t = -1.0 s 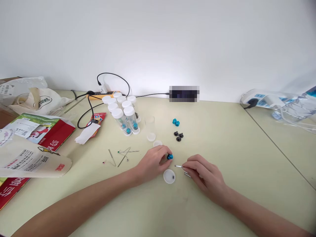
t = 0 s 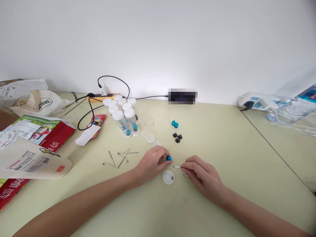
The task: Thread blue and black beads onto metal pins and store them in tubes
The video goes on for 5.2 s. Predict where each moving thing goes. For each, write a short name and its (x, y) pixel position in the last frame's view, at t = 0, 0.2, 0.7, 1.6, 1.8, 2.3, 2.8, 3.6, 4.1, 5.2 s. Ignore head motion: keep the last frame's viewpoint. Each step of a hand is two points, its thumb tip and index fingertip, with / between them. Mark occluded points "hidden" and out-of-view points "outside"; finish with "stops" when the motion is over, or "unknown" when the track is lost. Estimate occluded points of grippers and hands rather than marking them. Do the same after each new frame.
small silver hex key: (179, 167) (179, 166) (179, 163) (180, 165) (181, 164) (178, 163) (179, 164) (177, 166) (177, 165) (184, 153)
left hand: (170, 161)/(170, 159) (171, 160)/(173, 158) (175, 166)/(175, 163) (172, 162)/(175, 158) (171, 156)/(174, 158) (172, 158)/(176, 159) (173, 162)/(175, 161) (173, 166)/(176, 163) (173, 167)/(176, 163) (169, 163)/(170, 150)
right hand: (187, 168)/(182, 170) (187, 168)/(182, 169) (186, 166)/(183, 169) (189, 166)/(185, 168) (189, 165)/(186, 168) (188, 167)/(186, 172) (186, 167)/(186, 172) (186, 169)/(182, 173) (181, 168)/(183, 176) (187, 154)/(188, 160)

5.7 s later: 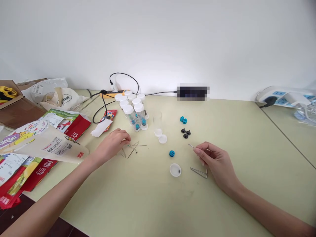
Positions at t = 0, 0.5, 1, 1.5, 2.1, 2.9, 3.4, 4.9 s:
bent metal pin with green tip: (133, 151) (132, 151) (132, 136) (168, 142) (172, 144) (172, 150) (172, 146) (176, 146)
left hand: (128, 139)/(130, 144) (137, 140)/(139, 144) (129, 139)/(128, 145) (162, 145)/(163, 147) (165, 146)/(167, 150) (165, 152)/(170, 153) (163, 158)/(171, 154) (175, 155)/(180, 155)

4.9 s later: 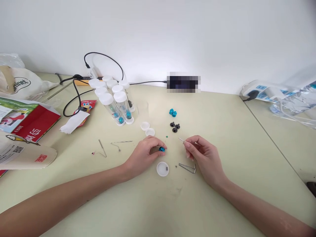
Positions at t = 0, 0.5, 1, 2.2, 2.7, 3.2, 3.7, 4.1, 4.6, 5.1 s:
small silver hex key: (182, 140) (183, 151) (183, 173) (183, 179) stops
left hand: (163, 152)/(168, 151) (157, 157)/(158, 153) (173, 198)/(179, 176) (173, 195)/(179, 176) (172, 195)/(179, 176) (173, 197)/(179, 178) (172, 196)/(179, 177) (172, 197)/(179, 178) stops
right hand: (186, 142)/(186, 147) (189, 154)/(186, 158) (194, 176)/(188, 178) (194, 184)/(191, 188) (193, 183)/(190, 187) (194, 183)/(191, 187) (194, 184)/(192, 189) (194, 184)/(192, 189) (193, 181)/(190, 185) (193, 181)/(191, 186)

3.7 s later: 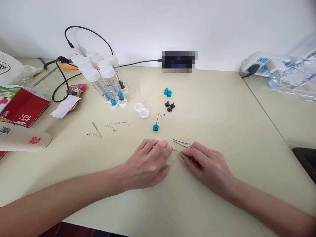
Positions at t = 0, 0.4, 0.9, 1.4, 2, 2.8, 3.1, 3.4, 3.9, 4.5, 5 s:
blue metal bead: (156, 127) (156, 127) (156, 127) (156, 127) (156, 127) (161, 127) (162, 127) (163, 127) (161, 125) (163, 126) (162, 128)
small silver hex key: (177, 151) (177, 152) (176, 152) (176, 152) (178, 152) (177, 127) (180, 125) (179, 126) (171, 129) stops
bent metal pin with green tip: (158, 117) (158, 117) (158, 117) (158, 117) (158, 117) (164, 118) (165, 115) (160, 114) (158, 112) (165, 112) (166, 114)
left hand: (166, 166)/(173, 150) (166, 166)/(173, 151) (165, 166)/(174, 151) (165, 166)/(174, 152) (155, 147)/(163, 137) (160, 128)/(165, 125) (162, 128)/(167, 127) (162, 127)/(168, 126) (165, 130)/(165, 124) (164, 129)/(169, 124) (166, 134)/(163, 129)
right hand: (187, 154)/(185, 159) (187, 155)/(185, 159) (186, 153)/(184, 156) (186, 152)/(184, 157) (187, 150)/(187, 156) (183, 129)/(181, 130) (185, 127)/(183, 128) (185, 129)/(183, 130) (179, 132)/(177, 135) (179, 133)/(177, 136) (177, 135)/(177, 138)

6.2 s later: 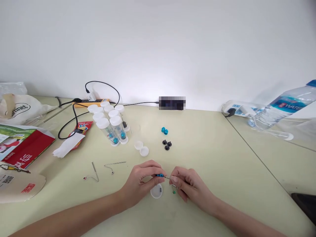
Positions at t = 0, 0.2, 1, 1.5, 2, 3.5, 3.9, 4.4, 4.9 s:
blue metal bead: (160, 176) (159, 175) (158, 168) (157, 169) (157, 170) (156, 168) stops
small silver hex key: (168, 178) (167, 177) (166, 171) (165, 171) (165, 172) (166, 172) (166, 173) (167, 172) (165, 171)
bent metal pin with green tip: (172, 183) (170, 178) (159, 157) (158, 158) (159, 159) (158, 158) (159, 159) (160, 159) (157, 156)
left hand: (164, 180)/(169, 178) (164, 177)/(168, 180) (161, 170)/(164, 172) (160, 172)/(164, 173) (160, 173)/(163, 173) (161, 170)/(163, 176) (161, 170)/(163, 177) (162, 171)/(163, 177) (160, 168)/(162, 175)
right hand: (172, 177)/(174, 188) (171, 175)/(173, 186) (176, 179)/(169, 175) (177, 178)/(169, 175) (177, 178)/(168, 175) (176, 175)/(170, 174) (177, 174)/(169, 176) (176, 176)/(170, 172) (174, 179)/(165, 172)

